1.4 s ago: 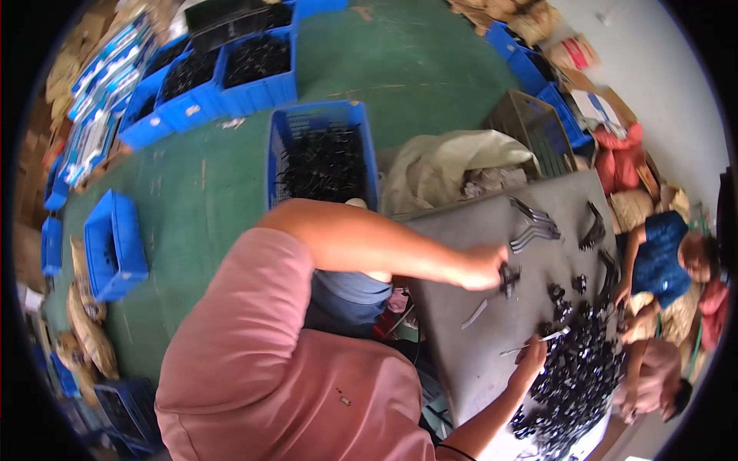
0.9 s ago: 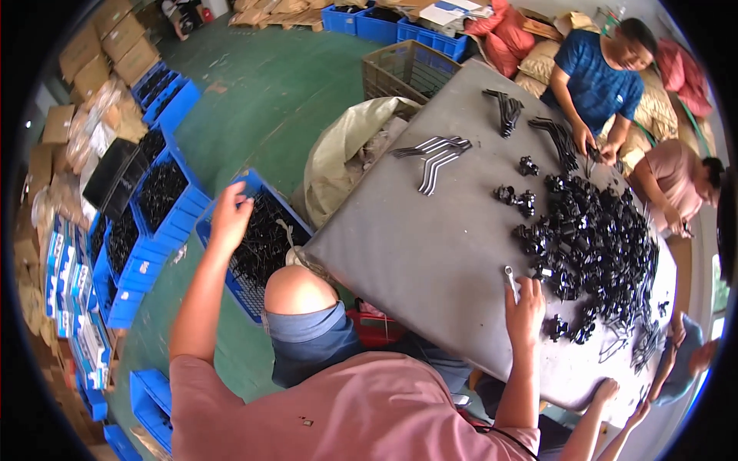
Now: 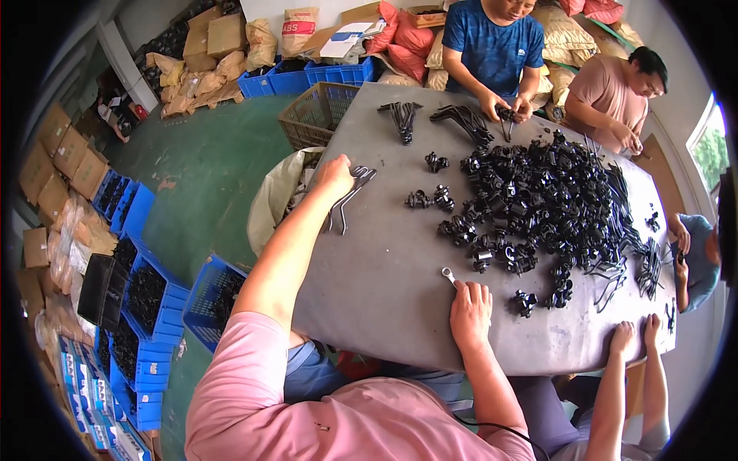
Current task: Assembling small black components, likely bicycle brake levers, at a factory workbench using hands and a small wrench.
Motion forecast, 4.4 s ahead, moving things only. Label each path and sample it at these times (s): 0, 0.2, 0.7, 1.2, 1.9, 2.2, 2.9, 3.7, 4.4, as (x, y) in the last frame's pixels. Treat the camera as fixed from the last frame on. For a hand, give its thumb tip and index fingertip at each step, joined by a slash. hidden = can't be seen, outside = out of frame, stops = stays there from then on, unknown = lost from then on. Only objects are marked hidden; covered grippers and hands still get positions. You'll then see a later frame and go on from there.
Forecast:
small silver wrench: (454, 282) (454, 282) (454, 282) (454, 282) (454, 282) (454, 282) (481, 283) (448, 289) (426, 295)
black clamp: hidden hidden (484, 251) (409, 285) (423, 279) (418, 278) (410, 267) (394, 268) (401, 274)
bent black wire bracket: (344, 196) (324, 203) (360, 273) (332, 268) stops
left hand: (353, 177)/(344, 165) (333, 168)/(331, 162) (350, 262)/(355, 252) (384, 289)/(403, 266) (409, 280)/(414, 263) (407, 284)/(412, 263) (411, 278)/(404, 254) (399, 275)/(391, 259) (407, 284)/(394, 266)
right hand: (459, 298)/(458, 283) (458, 297)/(456, 282) (473, 255)/(486, 243) (433, 274)/(437, 271) (433, 277)/(437, 282) (431, 279)/(434, 285) (496, 300)/(499, 283) (465, 286)/(464, 281) (458, 297)/(452, 290)

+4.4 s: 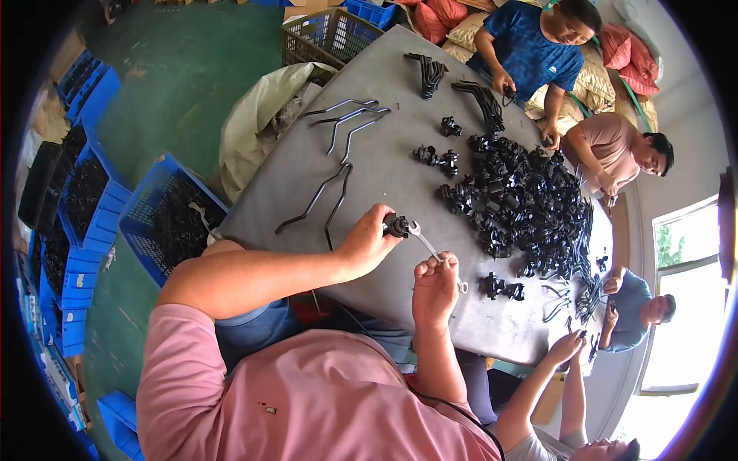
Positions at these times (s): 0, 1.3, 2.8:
small silver wrench: (437, 256) (450, 264) (463, 250)
black clamp: (395, 225) (402, 241) (397, 236)
left hand: (399, 237)/(390, 214) (403, 254)/(401, 249) (383, 236)/(389, 218)
right hand: (451, 265)/(446, 257) (460, 272)/(458, 261) (405, 244)/(410, 236)

